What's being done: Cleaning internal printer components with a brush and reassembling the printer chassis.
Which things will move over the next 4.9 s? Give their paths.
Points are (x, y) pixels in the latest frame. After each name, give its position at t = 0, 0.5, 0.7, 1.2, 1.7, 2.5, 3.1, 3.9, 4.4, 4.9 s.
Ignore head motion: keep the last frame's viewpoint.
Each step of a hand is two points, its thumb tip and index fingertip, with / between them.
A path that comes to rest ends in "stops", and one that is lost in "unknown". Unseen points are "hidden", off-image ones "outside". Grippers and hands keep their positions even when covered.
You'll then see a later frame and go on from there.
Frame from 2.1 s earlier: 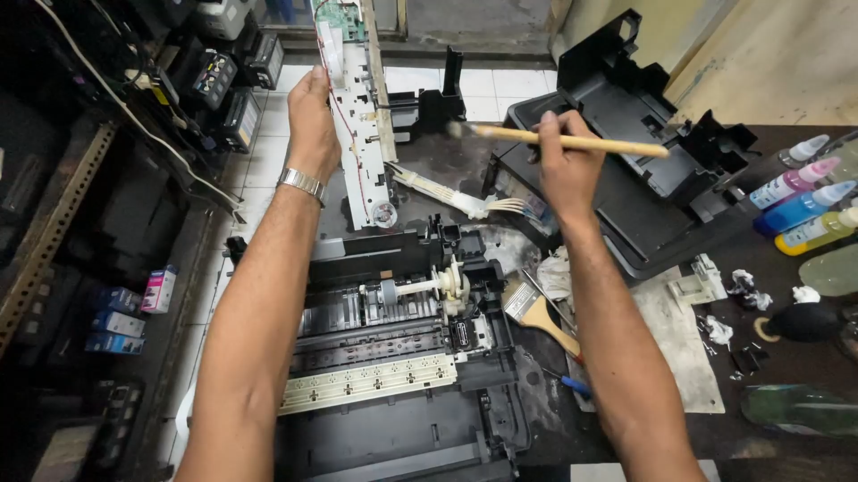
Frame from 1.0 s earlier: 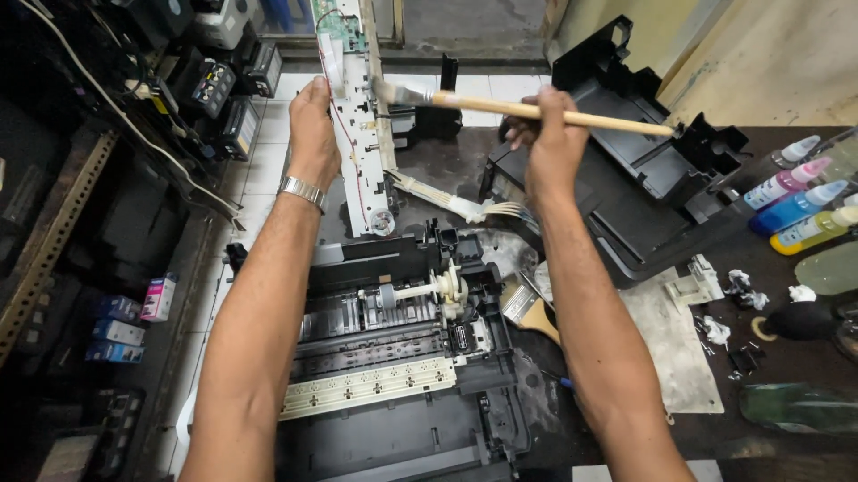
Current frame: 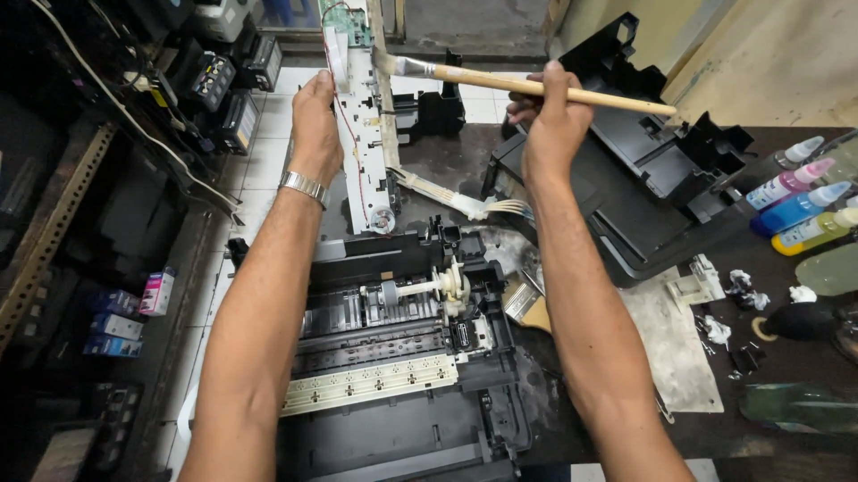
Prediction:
long wooden-handled brush: (526, 87) (526, 70) (544, 70) (521, 53) (522, 50) (546, 50) (535, 29) (554, 138) (552, 87) (556, 49)
right hand: (552, 68)/(532, 83) (565, 59)/(541, 71) (562, 50)/(544, 64) (536, 38)/(519, 40) (535, 34)/(517, 32) (529, 36)/(525, 30) (529, 16)/(522, 9) (532, 134)/(525, 129) (549, 76)/(538, 69) (551, 36)/(543, 25)

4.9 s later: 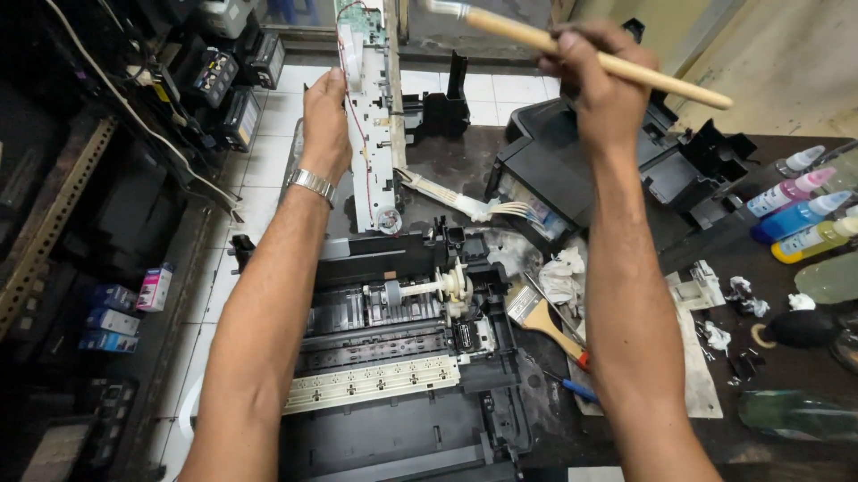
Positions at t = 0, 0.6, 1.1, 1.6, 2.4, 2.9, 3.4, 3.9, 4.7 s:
long wooden-handled brush: (574, 51) (523, 61) (661, 180) (613, 317) (645, 352) stops
metal printer carriage frame: (370, 91) (371, 93) (371, 92) (373, 89) (368, 87) (368, 87) (365, 88) (368, 87) (372, 63)
right hand: (564, 39)/(556, 28) (507, 55)/(497, 49) (634, 156)/(643, 159) (564, 299)/(588, 293) (447, 158)/(424, 126) (446, 158)/(418, 140) (440, 143)/(414, 114) (443, 134)/(424, 89) (426, 123)/(433, 67)

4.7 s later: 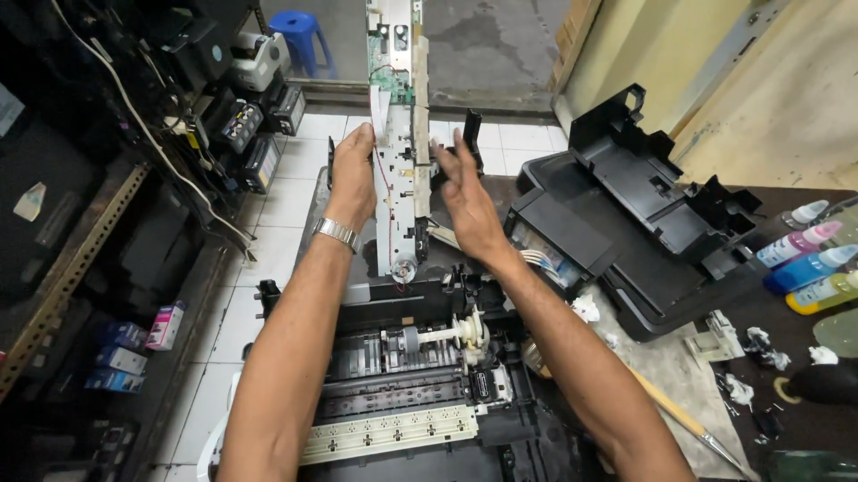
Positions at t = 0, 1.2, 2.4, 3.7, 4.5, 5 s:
left hand: (368, 124)/(384, 120) (371, 125)/(392, 127) (372, 123)/(391, 126) (368, 118)/(392, 123) (363, 95)/(383, 100) (382, 87)/(387, 95)
right hand: (452, 183)/(457, 131) (459, 131)/(450, 84) (462, 99)/(468, 54) (573, 267)/(538, 257) (410, 171)/(444, 167) (402, 146)/(442, 153)

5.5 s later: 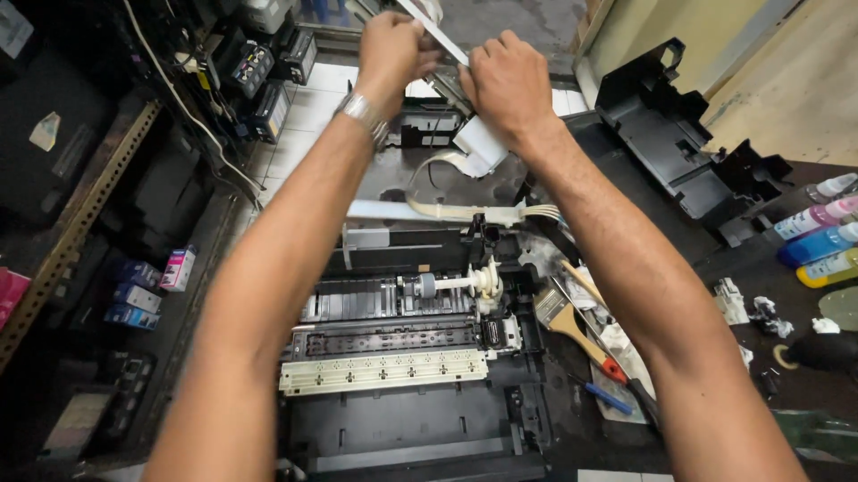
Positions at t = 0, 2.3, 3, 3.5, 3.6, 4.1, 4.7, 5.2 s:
metal printer carriage frame: (429, 54) hidden (436, 190) (444, 200) (442, 222) (425, 285) (379, 307) (369, 304)
ink tubes with white guide strip: (436, 212) (450, 230) (458, 304) (467, 337) (466, 346) (459, 380) (448, 390) (448, 390)
print head carriage with white dampers: (480, 143) hidden (637, 318) (650, 335) (645, 351) (613, 372) (563, 342) (553, 328)
left hand: (419, 30)/(424, 24) (426, 248)/(423, 233) (449, 324)/(429, 321) (434, 367)/(438, 357) (446, 377)/(436, 363) (457, 418)/(440, 372) (485, 343)/(458, 262) (473, 333)/(436, 275)

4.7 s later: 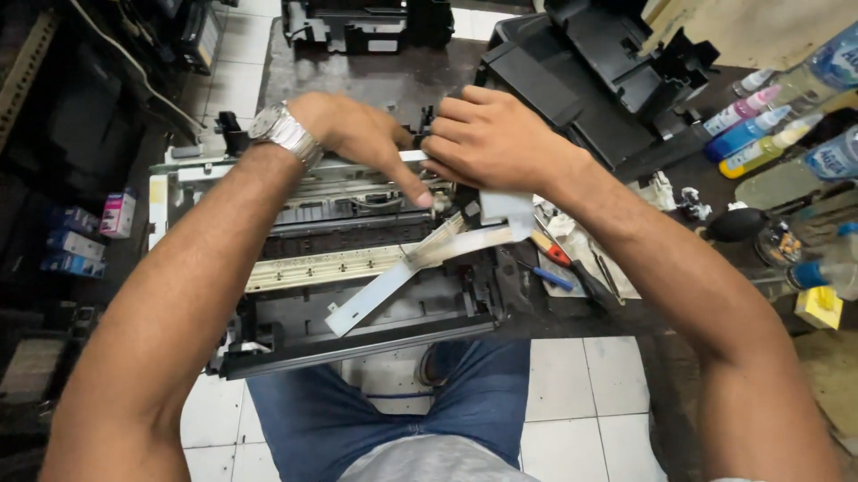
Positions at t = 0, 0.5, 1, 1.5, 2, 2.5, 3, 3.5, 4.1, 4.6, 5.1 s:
long wooden-handled brush: (598, 233) (598, 233) (598, 233) (598, 233) (598, 233) (598, 233) (597, 232) (614, 234) (633, 257) stops
metal printer carriage frame: (328, 185) (319, 184) (327, 173) (333, 170) (335, 166) (331, 176) (320, 178) (321, 181) (322, 180) (317, 182) (313, 176)
wide paintbrush with red tip: (539, 238) (539, 238) (532, 224) (536, 228) (649, 227) (619, 228) (651, 251) stops
black-handled screwdriver: (574, 264) (574, 264) (574, 264) (574, 264) (574, 264) (574, 264) (582, 230) (605, 228) (609, 218) stops
small blue screwdriver: (548, 276) (548, 276) (548, 276) (548, 276) (548, 276) (548, 276) (548, 276) (548, 276) (549, 274) (595, 245) (595, 245)
print head carriage with white dampers: (505, 202) (498, 195) (482, 179) stops
left hand: (432, 203)/(406, 145) (422, 200)/(386, 162) (413, 187)/(382, 150) (417, 188)/(378, 170) (411, 185)/(376, 159) (410, 189)/(379, 164) (407, 191)/(377, 162) (406, 193)/(378, 162) (405, 192)/(378, 163) (398, 192)/(371, 162) (394, 184)/(360, 162)
right hand: (417, 167)/(443, 152) (418, 169)/(432, 142) (541, 240)/(556, 226) (526, 251)/(561, 236) (662, 263)/(673, 255) (616, 241)/(627, 230) (567, 237)/(580, 217) (591, 238)/(604, 225) (546, 282)/(556, 269) (571, 170)/(609, 137) (534, 128)/(580, 96)

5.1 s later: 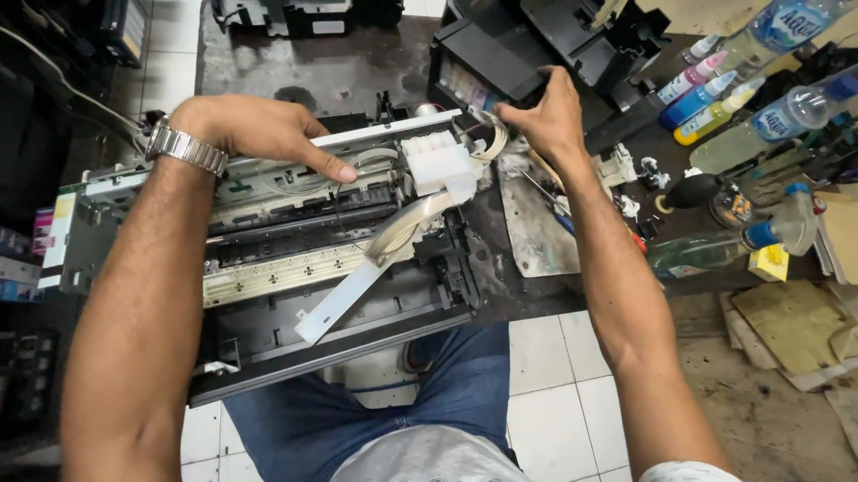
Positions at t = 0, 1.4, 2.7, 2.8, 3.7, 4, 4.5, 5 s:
metal printer carriage frame: (265, 175) (264, 174) (276, 171) (276, 170) (269, 205) (272, 201) (282, 197) (279, 194)
ink tubes with white guide strip: (374, 265) (374, 265) (346, 278) (350, 282) (325, 283) stops
black ink tank unit: (485, 70) (558, 191) stops
print head carriage with white dampers: (437, 161) (437, 161) (437, 161) (437, 161) (437, 161) (424, 193) (362, 211) (341, 212)
left hand: (355, 178)/(317, 156) (351, 177)/(321, 132) (353, 165)/(322, 146) (353, 165)/(327, 152) (342, 199)/(312, 203) (349, 189)/(316, 200) (371, 182)/(340, 196) (369, 170)/(343, 192)
right hand: (497, 107)/(541, 72) (543, 244)/(620, 220) (465, 245)/(439, 221) (465, 248)/(433, 226) (475, 191)/(482, 158) (462, 197)/(463, 181) (401, 244)/(395, 205) (460, 197)/(468, 194)

